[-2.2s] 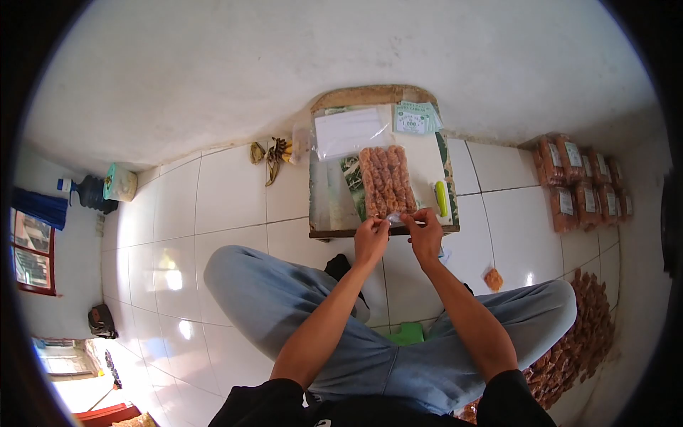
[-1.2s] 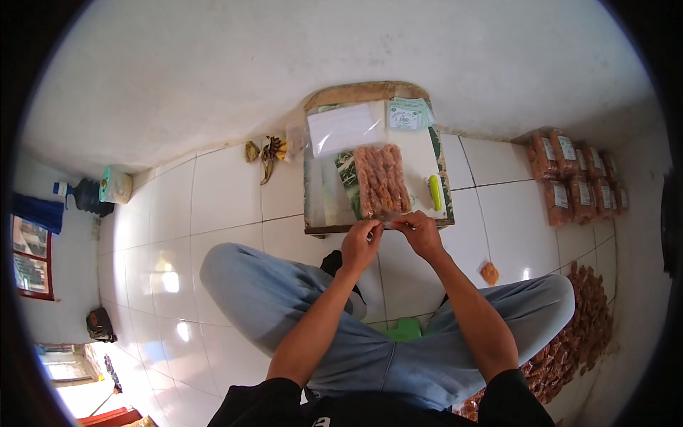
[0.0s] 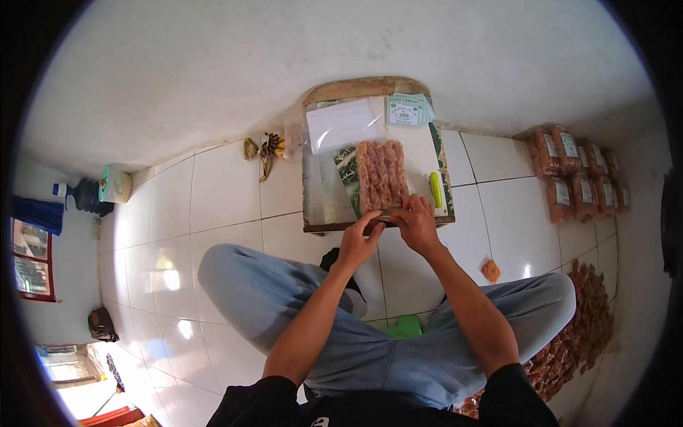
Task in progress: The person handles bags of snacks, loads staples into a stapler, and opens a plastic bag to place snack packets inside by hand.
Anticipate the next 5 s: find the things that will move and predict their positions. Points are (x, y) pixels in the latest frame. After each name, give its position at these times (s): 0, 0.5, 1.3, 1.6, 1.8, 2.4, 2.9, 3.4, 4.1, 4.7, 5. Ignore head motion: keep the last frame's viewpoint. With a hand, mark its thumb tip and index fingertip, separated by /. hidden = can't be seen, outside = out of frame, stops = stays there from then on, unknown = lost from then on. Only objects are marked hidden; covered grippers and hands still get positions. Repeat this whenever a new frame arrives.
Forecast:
left hand: (383, 225)/(380, 217) (382, 221)/(379, 219) (377, 208)/(377, 212) (379, 208)/(376, 202) (382, 226)/(383, 212) (393, 214)/(390, 210) stops
right hand: (395, 218)/(395, 216) (397, 224)/(399, 218) (401, 215)/(391, 205) (403, 211)/(393, 204) (407, 215)/(399, 210) (405, 217)/(408, 211) (403, 213)/(406, 210) (404, 209)/(415, 208) (406, 212)/(407, 213) stops

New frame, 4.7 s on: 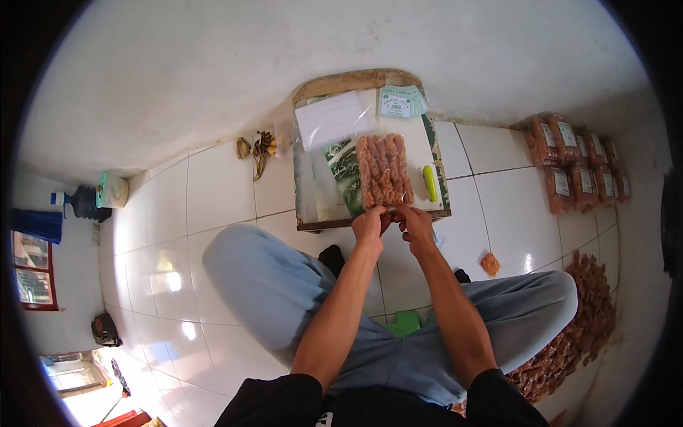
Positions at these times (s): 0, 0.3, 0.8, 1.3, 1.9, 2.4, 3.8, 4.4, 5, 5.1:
lime green stapler: (430, 183) (430, 183) (430, 183) (430, 183) (430, 183) (430, 183) (430, 183) (430, 183) (437, 180) (446, 184)
right hand: (399, 207)/(397, 212) (404, 205)/(400, 211) (406, 203)/(404, 208) (406, 208)/(404, 213) (406, 212)/(413, 197) (406, 213)/(409, 193) (399, 207)/(387, 192) (391, 210)/(384, 192) (429, 183)/(437, 184) (441, 187)/(445, 185)

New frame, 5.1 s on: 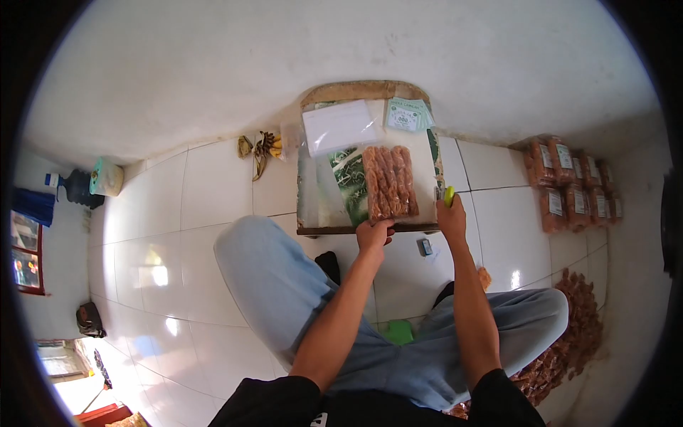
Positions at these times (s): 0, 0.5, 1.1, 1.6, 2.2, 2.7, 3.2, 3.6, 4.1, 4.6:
clear labelled bag of brown snacks: (390, 184) (381, 191) (372, 197) (376, 198) (383, 198) (385, 193) (381, 197) (372, 215) (405, 206) (366, 188)
lime green stapler: (447, 199) (428, 238) (410, 237) (407, 235) (406, 238) (432, 233) (418, 198) (426, 202) stops
left hand: (391, 221)/(388, 219) (401, 222)/(398, 223) (398, 223)/(396, 222) (396, 225)/(394, 226) (397, 225)/(396, 225) (391, 219)/(390, 220) (381, 224)/(364, 219) (370, 199)/(357, 191) (393, 126)/(385, 138) (344, 96)/(352, 123)
right hand: (443, 201)/(446, 200) (436, 224)/(423, 233) (411, 223)/(401, 231) (408, 221)/(397, 228) (406, 220)/(401, 226) (434, 223)/(425, 228) (414, 201)/(428, 173) (388, 210)/(390, 187) (411, 205)/(409, 184) (400, 203)/(405, 178)

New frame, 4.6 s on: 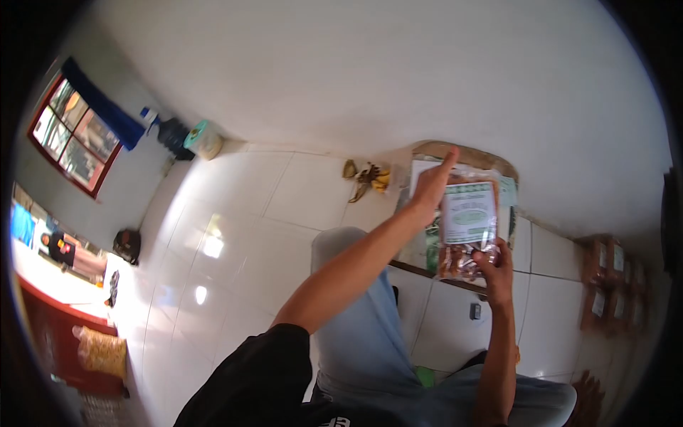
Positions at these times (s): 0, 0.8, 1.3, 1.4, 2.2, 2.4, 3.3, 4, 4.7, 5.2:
clear labelled bag of brown snacks: (467, 230) (542, 248) (520, 260) (520, 252) (515, 231) stops
left hand: (462, 161)/(459, 183) (505, 267)/(490, 242) (477, 295)/(475, 272) (474, 300)/(474, 276) (503, 343)/(519, 317) (511, 355)/(528, 333) (509, 342)/(524, 325) (496, 354)/(508, 339) (494, 362)/(507, 346) (495, 361)/(510, 346)
right hand: (476, 256)/(484, 239) (542, 266)/(547, 259) (517, 273)/(518, 269) (510, 268)/(516, 264) (503, 269)/(509, 248) (506, 268)/(509, 247) (547, 417)/(554, 414) (526, 403)/(540, 411) (513, 312)/(527, 306) outside

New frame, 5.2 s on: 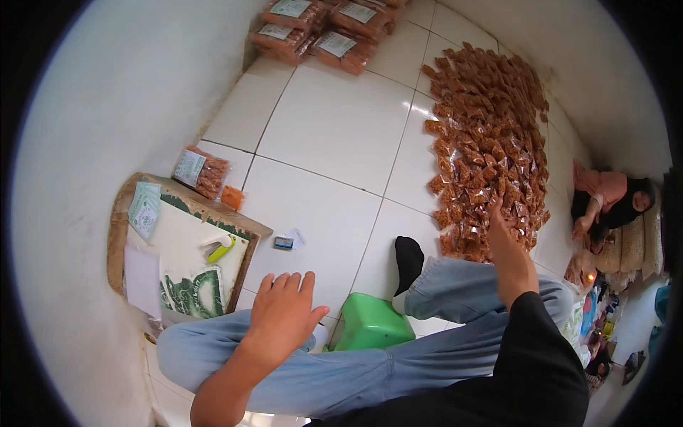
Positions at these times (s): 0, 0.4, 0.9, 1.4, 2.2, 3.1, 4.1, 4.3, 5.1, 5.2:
clear plastic bag with white sheet: (143, 281) (143, 281) (143, 281) (143, 281) (143, 281) (142, 283) (128, 362) (133, 390) (182, 375) (189, 364)
pack of plastic bags with red and yellow print: hidden hidden (438, 270) (460, 249) (317, 213) (170, 259) (202, 280) stops
left hand: (323, 309)/(309, 277) (330, 308)/(318, 275) (331, 300)/(317, 265) (331, 301)/(318, 265) (309, 231)/(308, 234) (125, 284)/(116, 275) (101, 355)/(105, 349) (107, 385)/(110, 378) (162, 378)/(161, 374) (168, 359)/(169, 357)
right hand: (497, 194)/(505, 206) (454, 197)/(470, 207) (445, 282)/(450, 261) (465, 257)/(462, 242) (325, 209)/(323, 206) (166, 270)/(158, 239) (200, 279)/(189, 255) (167, 321)/(148, 290) (147, 344)/(146, 335) (149, 320)/(153, 302)

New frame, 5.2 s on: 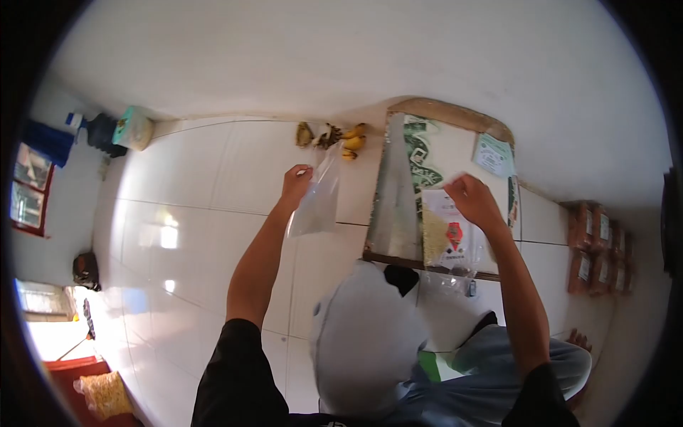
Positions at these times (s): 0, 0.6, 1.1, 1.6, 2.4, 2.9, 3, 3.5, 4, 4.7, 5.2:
clear plastic bag with white sheet: (316, 200) (357, 232) (357, 232) (357, 232) (357, 232) (357, 232) (357, 232) (357, 232) (357, 232) hidden hidden
pack of plastic bags with red and yellow print: (449, 231) (450, 231) (425, 162) (418, 159) (418, 159) (416, 156) (416, 156) (414, 152) (416, 153) stops
left hand: (312, 168)/(312, 167) (355, 151)/(341, 137) (413, 196)/(423, 153) (421, 200)/(422, 153) (417, 202)/(431, 156) (418, 201)/(431, 158) (418, 200)/(430, 155) (416, 200)/(417, 141) (416, 199)/(416, 139) (428, 199)/(450, 159) (429, 197)/(453, 172)
right hand: (446, 185)/(453, 187) (467, 269)/(473, 268) (471, 174)/(471, 174) (471, 200)/(465, 214) (460, 191)/(453, 186) (452, 179)/(448, 173) (448, 177)/(444, 174) (449, 162)/(445, 165) (455, 173)/(449, 170) (467, 174)/(466, 179) (489, 190)/(487, 186)

